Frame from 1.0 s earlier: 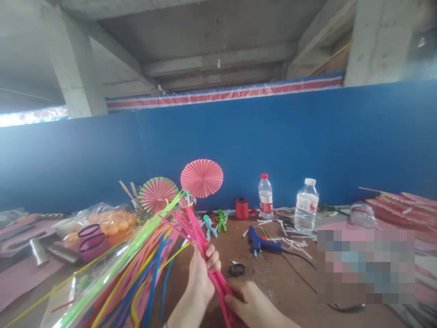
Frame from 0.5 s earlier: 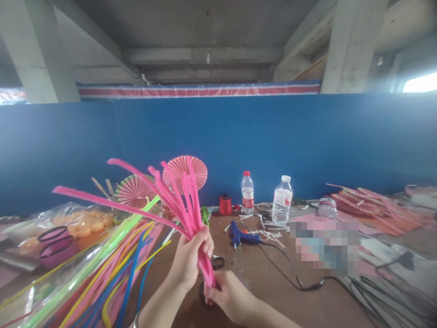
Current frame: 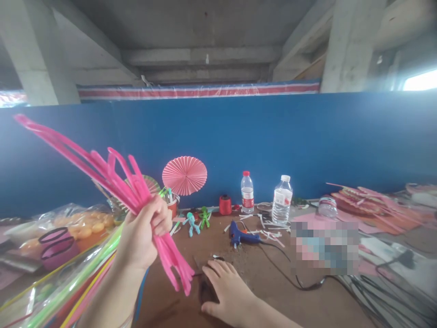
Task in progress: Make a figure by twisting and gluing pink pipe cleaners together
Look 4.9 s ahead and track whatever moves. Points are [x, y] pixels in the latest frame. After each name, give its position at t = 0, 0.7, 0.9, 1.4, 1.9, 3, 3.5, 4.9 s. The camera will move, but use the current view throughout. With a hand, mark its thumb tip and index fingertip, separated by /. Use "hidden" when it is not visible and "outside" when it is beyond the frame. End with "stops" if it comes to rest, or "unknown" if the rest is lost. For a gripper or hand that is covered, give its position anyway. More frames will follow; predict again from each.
bundle of pink pipe cleaners: [145, 210] [185, 229] [178, 228] [159, 238] [171, 239] [188, 238] [216, 264] [209, 260]
black scissors: [205, 278] [220, 256] stops
left hand: [165, 198]/[158, 218] [198, 214]/[196, 229] [182, 213]/[188, 230] [129, 217]/[140, 233] [147, 221]/[158, 228] [194, 220]/[198, 228] [227, 271]/[225, 261] [221, 260]/[219, 247]
right hand: [202, 313]/[202, 273] [200, 309]/[201, 261] [212, 273]/[211, 282] [238, 241]/[224, 251] [251, 238]/[242, 237] [231, 245]/[218, 249] [218, 257]/[214, 255] [229, 245]/[225, 258]

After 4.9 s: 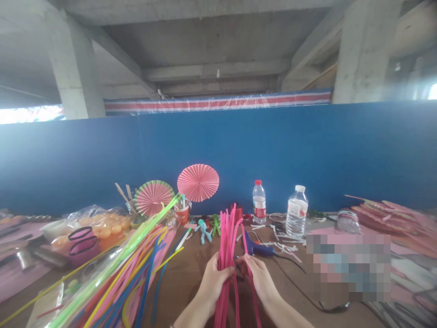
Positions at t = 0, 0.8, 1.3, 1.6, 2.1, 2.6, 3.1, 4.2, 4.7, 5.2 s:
bundle of pink pipe cleaners: [225, 266] [206, 261] [209, 266] stops
pink pipe cleaner: [249, 269] [248, 259] [250, 261] [245, 261] [246, 253] [229, 249] [224, 252] [226, 244] [224, 248] [226, 266]
pink pipe cleaner: [236, 278] [240, 269] [245, 272] [238, 270] [227, 263] [225, 259] [224, 259] [207, 253] [204, 253] [214, 256]
left hand: [235, 268]/[233, 254] [215, 249]/[215, 249] [219, 265]/[216, 246] [241, 279]/[240, 271] [232, 260]/[228, 253] [228, 255]/[229, 252] [222, 249]/[228, 253] [216, 250]/[213, 249] [211, 243]/[213, 246] [219, 247]/[216, 253]
right hand: [244, 252]/[239, 266] [239, 259]/[241, 265] [243, 253]/[246, 261] [237, 260]/[239, 266] [258, 246]/[256, 247] [230, 249]/[234, 251] [228, 251]/[230, 256] [237, 245]/[239, 246] [241, 241]/[239, 240] [229, 249]/[228, 253]

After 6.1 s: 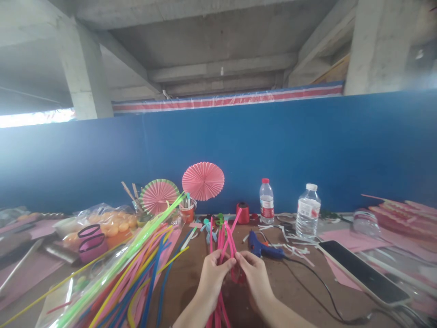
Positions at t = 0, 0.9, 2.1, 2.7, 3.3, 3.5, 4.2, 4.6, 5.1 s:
pink pipe cleaner: [232, 255] [230, 254] [219, 250] [214, 250] [214, 255] [214, 254] [214, 253] [220, 248] [225, 251]
pink pipe cleaner: [221, 258] [206, 257] [188, 249] [186, 241] [191, 244] [190, 243] [189, 243] [197, 247] [210, 250]
left hand: [235, 258]/[229, 264] [216, 242]/[214, 240] [199, 235]/[196, 239] [201, 234]/[197, 236] [201, 236]/[197, 236] [201, 237]/[196, 236] [200, 233]/[197, 235] [212, 239]/[211, 239] [226, 250]/[223, 253]
right hand: [236, 252]/[234, 261] [237, 251]/[235, 261] [234, 250]/[241, 264] [229, 262]/[237, 261] [227, 274]/[227, 276] [227, 269]/[228, 274] [225, 268]/[228, 279] [228, 271]/[225, 274] [227, 263]/[228, 269]

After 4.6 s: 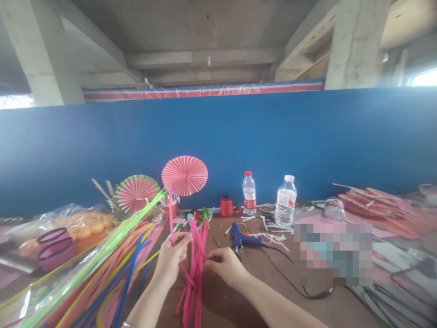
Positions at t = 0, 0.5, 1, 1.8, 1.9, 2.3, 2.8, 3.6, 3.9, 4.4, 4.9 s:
pink pipe cleaner: [199, 244] [204, 247] [217, 238] [216, 236] [218, 235] [219, 235] [208, 237] [217, 242] [210, 242] [215, 239] [219, 239]
pink pipe cleaner: [174, 246] [187, 247] [183, 248] [207, 255] [208, 254] [207, 253] [207, 254] [201, 252] [208, 256] [212, 255] [214, 255]
left hand: [191, 236]/[190, 236] [204, 246]/[202, 249] [188, 236]/[190, 239] [212, 256]/[211, 260] [212, 256]/[211, 259] [210, 254]/[209, 259] [210, 251]/[208, 256] [204, 246]/[203, 251] [213, 256]/[209, 259] [212, 260]/[211, 249] [213, 253]/[215, 254]
right hand: [207, 266]/[204, 270] [206, 259]/[206, 264] [215, 246]/[216, 252] [213, 250]/[213, 254] [214, 249]/[214, 252] [216, 249]/[215, 254] [212, 254]/[211, 259] [214, 250]/[213, 255] [215, 252]/[213, 256] [219, 247]/[217, 251] [223, 242]/[222, 244]

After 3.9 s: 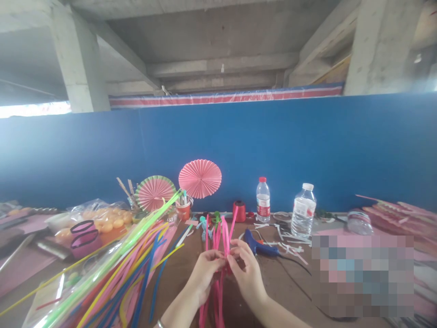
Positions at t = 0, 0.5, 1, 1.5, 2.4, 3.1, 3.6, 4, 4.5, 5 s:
pink pipe cleaner: [227, 244] [231, 242] [235, 242] [232, 244] [221, 196] [206, 186] [194, 187] stops
pink pipe cleaner: [224, 259] [228, 257] [230, 257] [230, 257] [219, 203] [202, 189] [192, 188] stops
left hand: [230, 259]/[225, 262] [228, 263]/[227, 251] [229, 256]/[232, 257] [233, 264]/[235, 248] [221, 220]/[224, 205] [204, 192]/[210, 186] [191, 186]/[193, 178] [193, 185]/[195, 181] [191, 184]/[193, 179] [190, 183]/[192, 180]
right hand: [231, 255]/[229, 259] [235, 250]/[234, 254] [240, 245]/[238, 247] [235, 241]/[233, 244] [225, 191]/[221, 196] [229, 194]/[224, 202] [213, 208]/[211, 214] [208, 209]/[213, 217] [205, 211]/[211, 219] [202, 216]/[210, 220]

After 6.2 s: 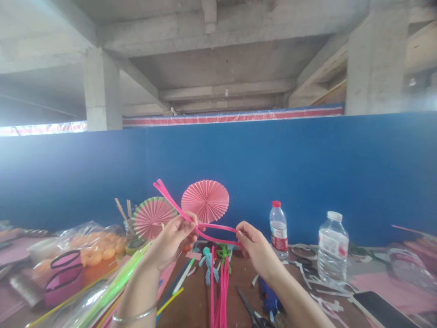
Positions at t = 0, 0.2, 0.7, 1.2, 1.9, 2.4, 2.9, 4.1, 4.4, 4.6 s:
pink pipe cleaner: [199, 225] [201, 220] [201, 213] [200, 212] [207, 221] [219, 230] [218, 230] [212, 235] stops
pink pipe cleaner: [196, 230] [197, 226] [198, 217] [198, 219] [203, 225] [216, 231] [216, 230] [210, 237] stops
left hand: [197, 223]/[195, 225] [199, 222]/[197, 223] [197, 216]/[194, 215] [197, 215]/[194, 215] [204, 222]/[204, 220] [226, 235]/[227, 231] [225, 234]/[226, 234] [215, 234]/[215, 233] stops
right hand: [236, 230]/[239, 239] [235, 232]/[238, 241] [230, 235]/[234, 244] [228, 236]/[232, 245] [215, 256]/[219, 226] [224, 244]/[225, 227] [227, 241]/[221, 233] [218, 267]/[218, 274] [219, 269]/[224, 279] [219, 264]/[224, 276]

